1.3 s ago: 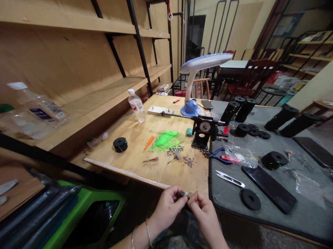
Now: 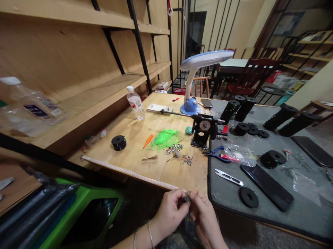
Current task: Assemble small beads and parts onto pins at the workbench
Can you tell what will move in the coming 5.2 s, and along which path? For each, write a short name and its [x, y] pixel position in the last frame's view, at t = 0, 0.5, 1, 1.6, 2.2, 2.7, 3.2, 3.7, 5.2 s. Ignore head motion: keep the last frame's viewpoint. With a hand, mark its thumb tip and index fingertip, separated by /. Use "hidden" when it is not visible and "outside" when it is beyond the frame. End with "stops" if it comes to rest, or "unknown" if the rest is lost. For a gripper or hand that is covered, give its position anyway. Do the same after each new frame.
left hand: [156, 201]/[153, 207] [157, 199]/[155, 202] [156, 201]/[156, 203] [155, 196]/[151, 199] [156, 193]/[152, 196] [154, 197]/[156, 199] [157, 194]/[152, 198] [158, 192]/[156, 195] [159, 194]/[155, 198]
right hand: [158, 190]/[160, 200] [162, 188]/[163, 196] [159, 191]/[160, 198] [161, 189]/[162, 197] [162, 188]/[163, 197] [161, 188]/[162, 196] [162, 188]/[163, 195] [161, 187]/[162, 195] [164, 187]/[165, 194]

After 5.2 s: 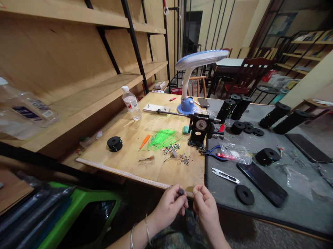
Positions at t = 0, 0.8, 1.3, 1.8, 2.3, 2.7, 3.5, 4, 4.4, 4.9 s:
small grey bead bundle with thin brass pins: [184, 191] [182, 191] [182, 192] [181, 190] [179, 189] [179, 188] [179, 187] [176, 186] [176, 186] [181, 188]
left hand: [156, 194]/[152, 198] [156, 191]/[152, 196] [157, 192]/[152, 196] [156, 190]/[151, 195] [153, 187]/[151, 194] [153, 186]/[150, 193] [152, 186]/[149, 186] [150, 183]/[147, 184] [149, 183]/[147, 188] [154, 189]/[149, 190]
right hand: [161, 186]/[162, 193] [154, 192]/[154, 198] [155, 191]/[155, 199] [152, 192]/[156, 199] [152, 192]/[155, 199] [153, 191]/[155, 199] [151, 193]/[154, 201] [161, 192]/[161, 198] [166, 190]/[164, 189] [162, 190]/[161, 190]

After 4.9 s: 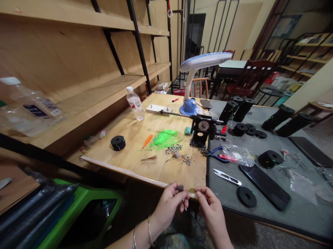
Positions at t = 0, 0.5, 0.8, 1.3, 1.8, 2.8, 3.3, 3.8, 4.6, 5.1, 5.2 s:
small grey bead bundle with thin brass pins: [183, 189] [184, 190] [184, 192] [183, 191] [185, 193] [183, 190] [187, 194] [182, 196] [177, 194] stops
left hand: [156, 190]/[151, 190] [157, 191]/[152, 192] [157, 192]/[154, 194] [156, 190]/[154, 195] [158, 193]/[158, 195] [157, 190]/[153, 192] [158, 195]/[154, 198] [152, 195]/[149, 198] [148, 195]/[146, 197] stops
right hand: [164, 191]/[163, 190] [159, 189]/[159, 192] [157, 191]/[156, 198] [155, 194]/[158, 203] [156, 192]/[156, 197] [152, 202]/[151, 206] [157, 194]/[157, 195] [159, 195]/[161, 203] [159, 198]/[160, 195] [158, 197]/[160, 203] [159, 197]/[160, 203]

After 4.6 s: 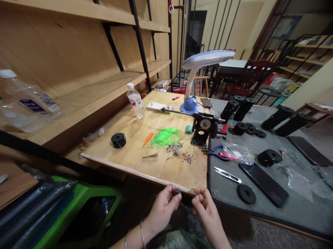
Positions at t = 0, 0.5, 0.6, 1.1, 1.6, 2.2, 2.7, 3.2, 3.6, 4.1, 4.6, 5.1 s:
small grey bead bundle with thin brass pins: [178, 191] [177, 191] [177, 191] [179, 192] [179, 194] [181, 200] stops
left hand: [150, 192]/[147, 194] [149, 192]/[145, 195] [149, 192]/[146, 195] [151, 193]/[147, 197] [152, 197]/[147, 200] [154, 203]/[148, 205] stops
right hand: [160, 195]/[161, 192] [160, 194]/[161, 200] [161, 194]/[161, 200] [160, 195]/[159, 199] [160, 203]/[158, 203] [158, 208]/[156, 207] [158, 207]/[156, 205] stops

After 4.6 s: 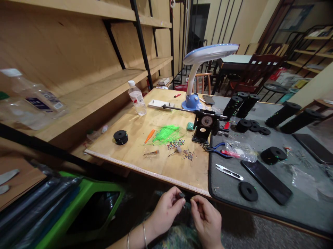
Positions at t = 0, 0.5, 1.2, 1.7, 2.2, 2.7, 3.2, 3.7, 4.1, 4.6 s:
small grey bead bundle with thin brass pins: [182, 195] [182, 195] [181, 194] [182, 195] [180, 195] [177, 201] [178, 203] [179, 204] stops
left hand: [154, 198]/[149, 200] [155, 197]/[150, 200] [152, 196]/[152, 194] [150, 195]/[150, 198] [144, 197]/[147, 198] [147, 202]/[144, 205] [151, 206]/[145, 207] [153, 207]/[146, 207] [153, 209]/[148, 209] [153, 211]/[149, 209]
right hand: [160, 202]/[159, 201] [159, 201]/[157, 201] [159, 200]/[158, 202] [160, 200]/[157, 186] [150, 198]/[149, 199] [153, 205]/[159, 216] [151, 209]/[156, 219] [152, 203]/[154, 211] [152, 205]/[154, 211] [152, 207]/[153, 213]

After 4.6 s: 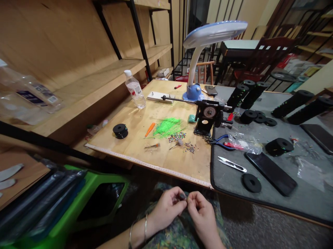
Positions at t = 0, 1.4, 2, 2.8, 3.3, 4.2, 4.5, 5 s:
small grey bead bundle with thin brass pins: [183, 197] [182, 194] [177, 191] [180, 199] [181, 196] [182, 190] [180, 189] [181, 193]
left hand: [155, 202]/[151, 200] [154, 199]/[150, 199] [148, 195]/[147, 197] [151, 201]/[151, 201] [152, 211]/[156, 211] [155, 193]/[152, 194] [153, 192]/[150, 193] [155, 194]/[149, 196]
right hand: [155, 198]/[156, 204] [155, 195]/[155, 197] [157, 206]/[155, 199] [159, 194]/[157, 191] [159, 197]/[157, 189] [152, 196]/[152, 201] [156, 194]/[157, 201] [157, 192]/[156, 198]

